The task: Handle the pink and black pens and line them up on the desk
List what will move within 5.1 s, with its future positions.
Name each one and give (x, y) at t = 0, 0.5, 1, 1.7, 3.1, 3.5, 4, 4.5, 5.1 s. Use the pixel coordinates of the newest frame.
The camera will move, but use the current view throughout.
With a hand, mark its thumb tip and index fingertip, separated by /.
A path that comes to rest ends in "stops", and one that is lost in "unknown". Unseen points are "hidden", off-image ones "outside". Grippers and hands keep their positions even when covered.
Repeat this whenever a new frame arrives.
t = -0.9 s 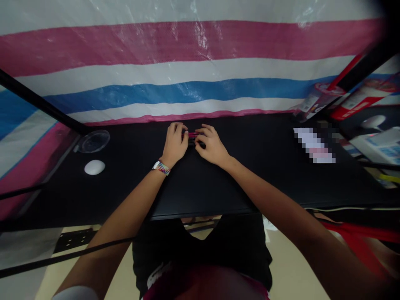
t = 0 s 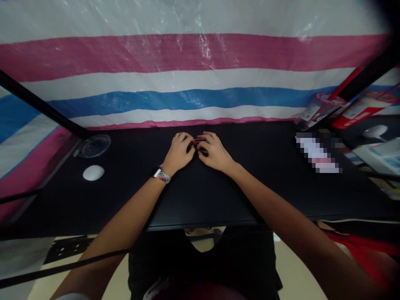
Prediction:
black pen: hidden hidden (200, 143) (198, 138) (198, 135) (198, 132) (200, 132) stops
left hand: (192, 147)/(196, 146) (193, 147)/(197, 146) (195, 143)/(197, 141) (191, 140)/(191, 134) (184, 132)/(183, 140) (180, 134)/(182, 130) (183, 134)/(182, 133) stops
right hand: (200, 153)/(196, 152) (201, 152)/(198, 151) (206, 142)/(203, 142) (210, 137)/(210, 135) (213, 134)/(214, 132) (217, 133)/(218, 130) stops

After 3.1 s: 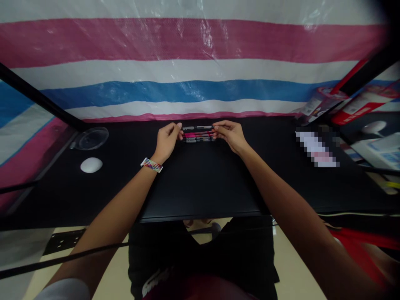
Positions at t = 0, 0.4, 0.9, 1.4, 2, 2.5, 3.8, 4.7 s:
left hand: (183, 124)/(182, 133) (180, 126)/(181, 123) (182, 127)/(182, 126) (183, 128)/(182, 125) (184, 129)/(184, 126) (187, 130)/(186, 126) stops

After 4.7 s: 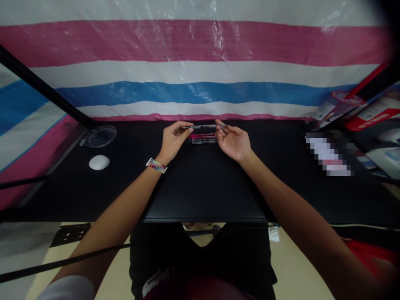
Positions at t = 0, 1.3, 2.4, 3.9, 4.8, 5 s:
black pen: (205, 127) (205, 126) (204, 125) (203, 135) stops
left hand: (193, 129)/(193, 126) (194, 129)/(194, 126) (193, 130)/(193, 126) (188, 121)/(189, 118) (190, 126)/(196, 125) (187, 125)/(193, 125)
right hand: (225, 126)/(215, 124) (227, 122)/(217, 123) (225, 120)/(218, 121) (224, 126)/(220, 118) (218, 132)/(211, 128) (210, 140)/(206, 143)

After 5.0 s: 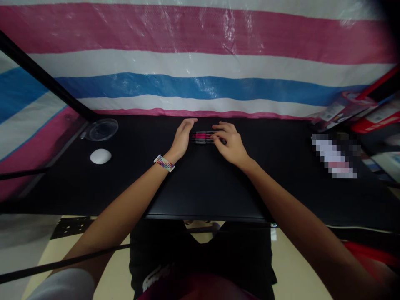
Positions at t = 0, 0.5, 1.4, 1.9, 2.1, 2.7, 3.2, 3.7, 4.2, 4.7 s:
black pen: (209, 143) (208, 147) (210, 151) (212, 128) (211, 127) (212, 128) (213, 129) (212, 131) (211, 127) (211, 126)
left hand: (192, 121)/(198, 121) (194, 122)/(198, 124) (206, 131)/(207, 137) (200, 128)/(202, 129) (199, 127)/(200, 130) (202, 128)/(203, 130) (202, 131)/(207, 127) (203, 131)/(205, 133) (200, 125)/(198, 131) (199, 123)/(196, 130)
right hand: (215, 137)/(210, 140) (209, 149)/(205, 149) (211, 152)/(210, 152) (223, 126)/(223, 129) (224, 125)/(223, 126) (223, 125)/(222, 127) (222, 125)/(221, 127) (221, 126)/(220, 127) (222, 124)/(221, 125) (225, 123)/(223, 124)

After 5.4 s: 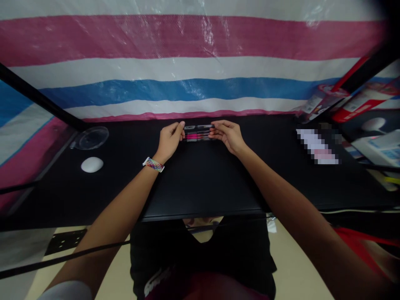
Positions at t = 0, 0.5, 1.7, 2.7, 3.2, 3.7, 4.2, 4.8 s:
left hand: (184, 122)/(183, 136) (181, 125)/(184, 122) (191, 130)/(185, 115) (188, 127)/(188, 127) (188, 126)/(188, 125) (189, 125)/(188, 133) (189, 124)/(188, 136) (192, 130)/(191, 129)

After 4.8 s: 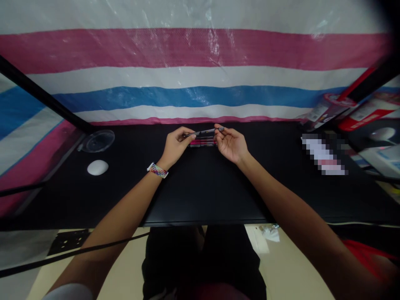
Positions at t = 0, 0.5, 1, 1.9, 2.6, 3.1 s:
left hand: (196, 136)/(195, 134) (196, 133)/(194, 142) (197, 132)/(193, 147) (197, 131)/(196, 136) stops
right hand: (223, 128)/(215, 125) (217, 129)/(213, 128) stops

